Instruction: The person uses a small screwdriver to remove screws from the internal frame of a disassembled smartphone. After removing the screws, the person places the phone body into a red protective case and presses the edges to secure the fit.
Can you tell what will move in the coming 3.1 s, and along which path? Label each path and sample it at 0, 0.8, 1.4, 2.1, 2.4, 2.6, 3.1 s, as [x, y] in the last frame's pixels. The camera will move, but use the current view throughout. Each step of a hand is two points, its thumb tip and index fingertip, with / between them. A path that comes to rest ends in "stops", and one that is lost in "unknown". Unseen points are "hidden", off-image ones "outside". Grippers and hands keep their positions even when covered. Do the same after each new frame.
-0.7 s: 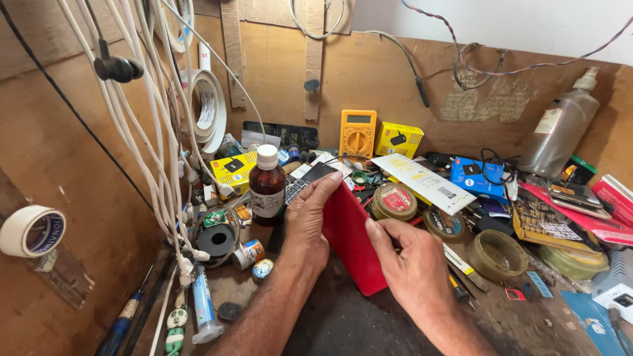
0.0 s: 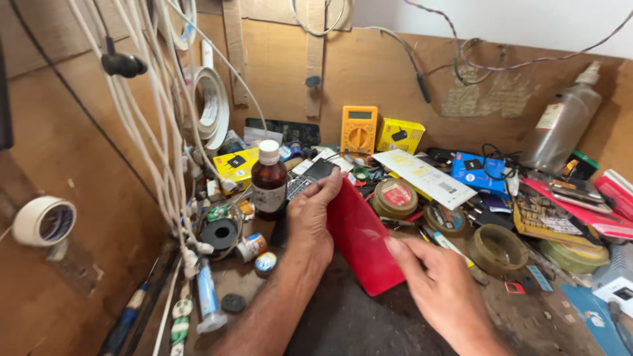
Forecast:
red smartphone: [363, 237] [345, 208] [355, 206] [371, 237] [376, 243] [376, 240] [370, 246]
left hand: [334, 173]/[337, 178] [312, 181]/[365, 186] [332, 187]/[377, 196] [360, 193]/[374, 203] [371, 212]/[359, 213] [368, 214]/[355, 220] [375, 213]/[353, 211]
right hand: [390, 241]/[393, 250] [388, 256]/[374, 234] [349, 269]/[344, 225] [373, 193]/[373, 178] [410, 214]/[411, 202] [414, 225]/[415, 216] [481, 219]/[449, 211]

